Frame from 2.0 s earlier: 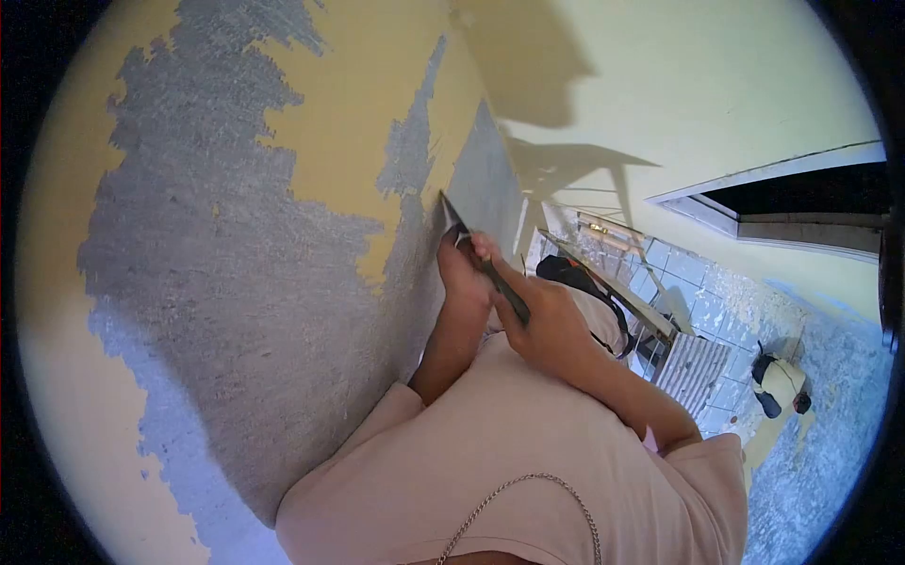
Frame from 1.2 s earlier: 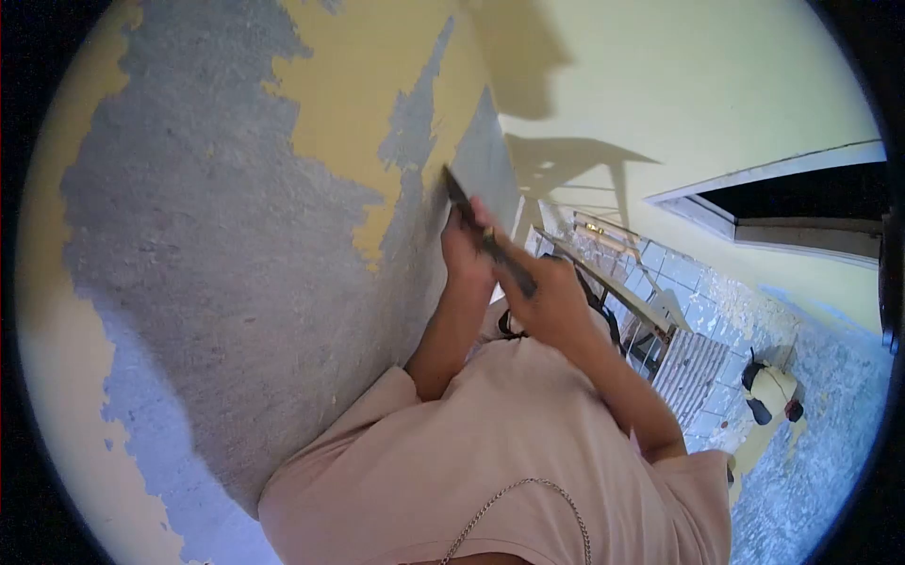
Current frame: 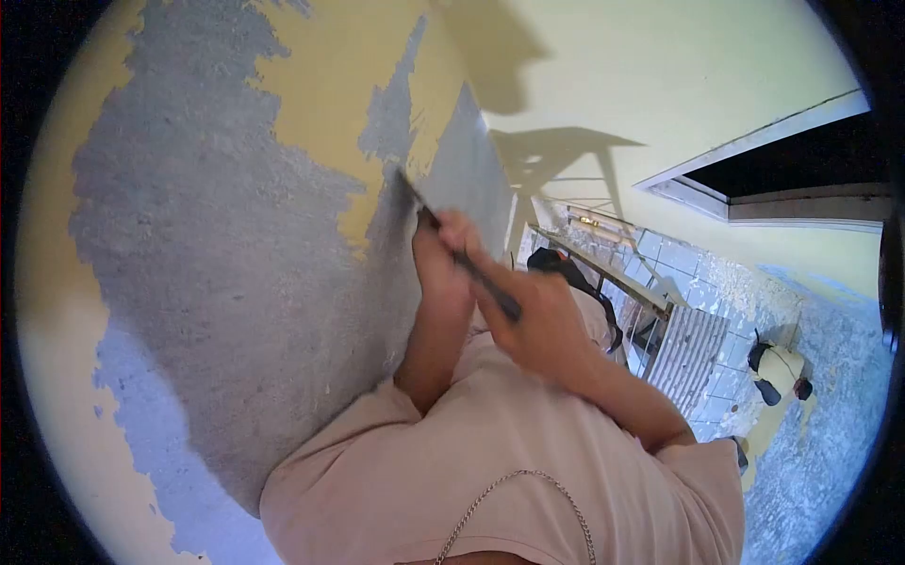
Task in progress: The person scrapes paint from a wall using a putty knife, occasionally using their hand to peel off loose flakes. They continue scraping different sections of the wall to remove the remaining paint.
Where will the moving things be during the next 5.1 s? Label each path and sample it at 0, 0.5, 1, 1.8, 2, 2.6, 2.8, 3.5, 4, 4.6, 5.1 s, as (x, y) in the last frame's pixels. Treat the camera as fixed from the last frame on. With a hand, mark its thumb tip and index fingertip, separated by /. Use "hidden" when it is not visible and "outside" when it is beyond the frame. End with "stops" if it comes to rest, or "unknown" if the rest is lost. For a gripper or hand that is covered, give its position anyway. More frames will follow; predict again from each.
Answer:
putty knife with dark handle: (451, 246) (452, 267) (461, 247) (459, 234) (459, 230) (428, 271) (418, 305) (399, 339) (411, 307) (418, 236) (422, 254)
left hand: (430, 196)/(435, 215) (427, 215)/(434, 230) (434, 206)/(443, 220) (434, 187)/(446, 203) (435, 186)/(444, 200) (388, 233)/(407, 262) (375, 253)/(401, 277) (386, 309)/(390, 324) (371, 242)/(388, 276) (402, 205)/(405, 229) (385, 205)/(401, 238)
right hand: (485, 294)/(479, 257) (483, 313)/(474, 273) (490, 287)/(481, 251) (493, 272)/(489, 236) (497, 278)/(492, 242) (474, 354)/(461, 305) (475, 382)/(459, 335) (460, 402)/(442, 344) (468, 369)/(450, 314) (456, 303)/(442, 244) (471, 329)/(451, 277)

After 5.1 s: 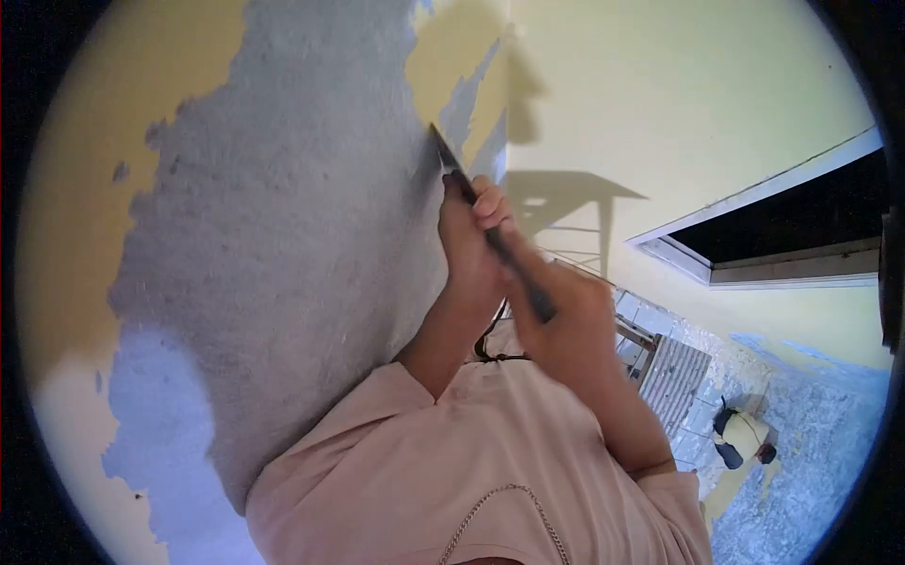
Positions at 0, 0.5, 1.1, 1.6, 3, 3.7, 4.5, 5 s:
putty knife with dark handle: (481, 216) (485, 213) (485, 220) (490, 223) (504, 192) (503, 191) (501, 232) (496, 231)
left hand: (446, 174)/(462, 201) (462, 173)/(471, 200) (469, 180)/(470, 199) (456, 170)/(482, 199) (474, 166)/(489, 173) (481, 165)/(487, 186) (480, 208)/(486, 216) (478, 204)/(484, 211)
right hand: (516, 289)/(511, 234) (512, 290)/(515, 233) (521, 273)/(518, 226) (523, 279)/(517, 234) (539, 232)/(539, 201) (532, 229)/(530, 200) (531, 260)/(529, 232) (522, 248)/(521, 257)

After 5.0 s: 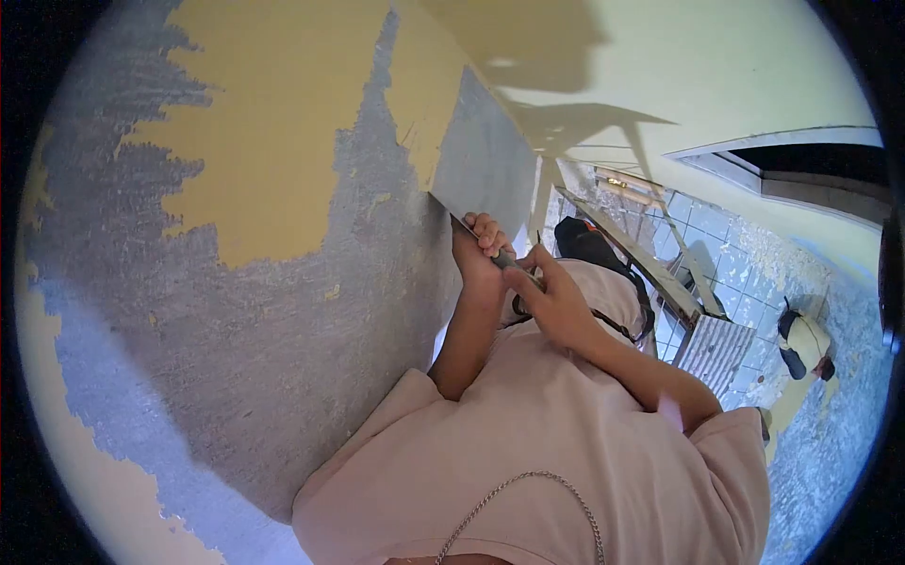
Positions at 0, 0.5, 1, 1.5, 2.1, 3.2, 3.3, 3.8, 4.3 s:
putty knife with dark handle: (485, 246) (482, 247) (477, 227) (474, 225) (480, 206) (485, 208) (480, 220) (482, 206) (479, 246)
left hand: (461, 209)/(467, 220) (454, 216)/(463, 230) (449, 194)/(463, 202) (452, 200)/(459, 206) (444, 162)/(463, 172) (457, 179)/(465, 199) (457, 182)/(464, 204) (454, 167)/(471, 189) (443, 205)/(461, 218)
right hand: (513, 275)/(518, 272) (514, 273)/(515, 256) (510, 267)/(497, 235) (506, 259)/(492, 231) (504, 230)/(490, 200) (517, 236)/(503, 209) (512, 243)/(498, 215) (512, 228)/(500, 201) (507, 280)/(498, 248)

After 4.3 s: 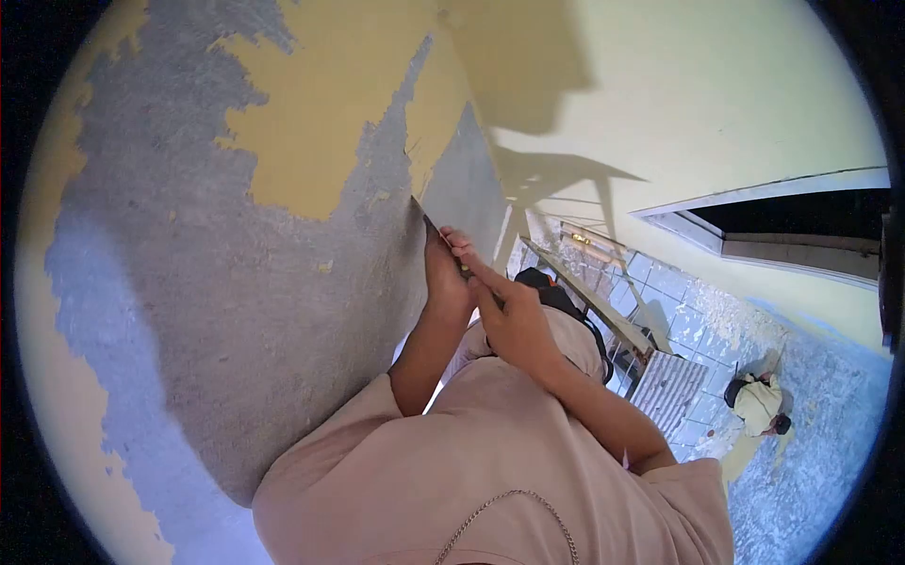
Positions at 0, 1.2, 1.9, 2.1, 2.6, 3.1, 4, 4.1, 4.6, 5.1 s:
putty knife with dark handle: (457, 258) (449, 156) (529, 216) (579, 160) outside hidden hidden hidden hidden hidden
left hand: (427, 219)/(442, 233) (421, 119)/(460, 116) (460, 208)/(485, 198) (470, 214)/(504, 230) (346, 298)/(380, 326) (337, 434)/(376, 409) (341, 362)/(345, 352) (367, 332)/(358, 326) (377, 303)/(375, 300) (391, 289)/(377, 293)
right hand: (481, 289)/(475, 261) (488, 203)/(475, 160) (569, 225)/(576, 228) (662, 109)/(668, 135) unknown

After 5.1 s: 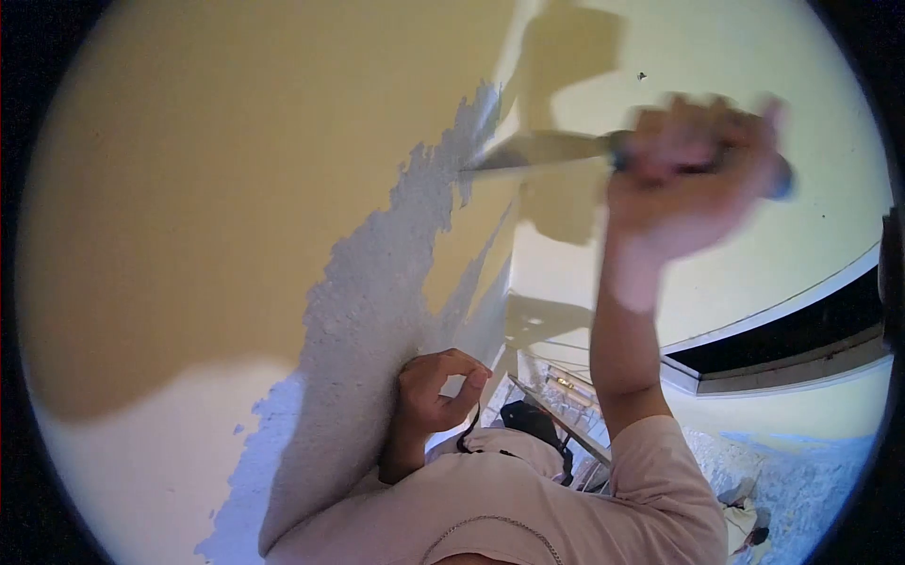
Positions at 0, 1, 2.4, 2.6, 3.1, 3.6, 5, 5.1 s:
putty knife with dark handle: (617, 148) (631, 146) (553, 206) (590, 209) (596, 233) (580, 241) (565, 263) (629, 260)
right hand: (775, 120)/(722, 144) (823, 130)/(772, 149) (730, 161)/(672, 207) (793, 212)/(732, 219) (775, 241)/(717, 257) (788, 260)/(731, 270) (769, 296)/(696, 299) (820, 310)/(759, 307)

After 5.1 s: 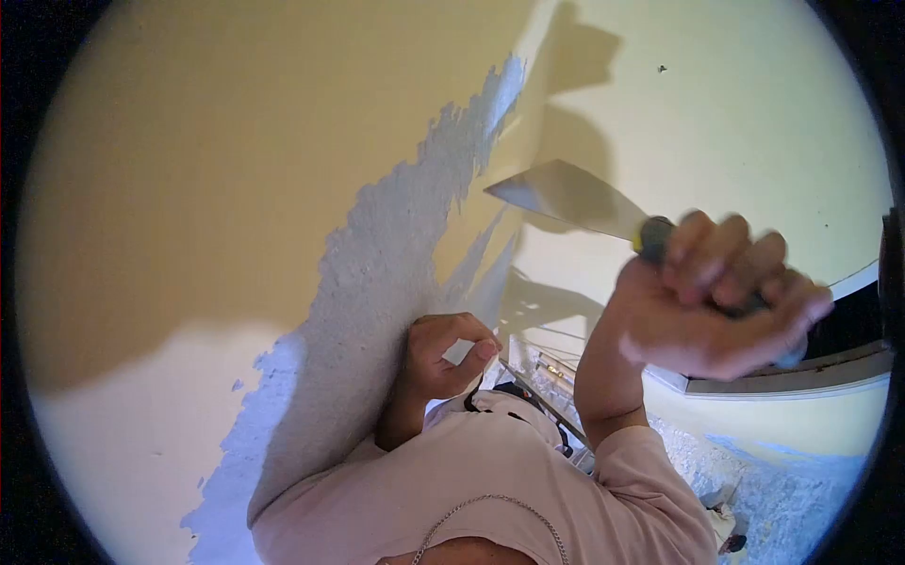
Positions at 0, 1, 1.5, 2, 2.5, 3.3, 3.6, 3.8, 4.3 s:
putty knife with dark handle: (648, 239) (582, 226) (505, 265) (591, 285) (595, 129) (562, 128) (535, 199) (528, 291) (508, 357)
left hand: (493, 342)/(486, 345) (490, 349)/(481, 350) (498, 375)/(492, 360) (511, 385)/(509, 357) (508, 352)/(509, 332) (509, 346)/(507, 330) (506, 339)/(504, 326) (466, 287)/(508, 304) (476, 309)/(491, 322)
right hand: (819, 301)/(764, 292) (763, 218)/(715, 232) (631, 235)/(581, 275) (650, 270)/(654, 274) (703, 113)/(664, 150) (616, 121)/(620, 153) (508, 226)/(535, 233) (519, 329)/(527, 326) (522, 397)/(526, 369)

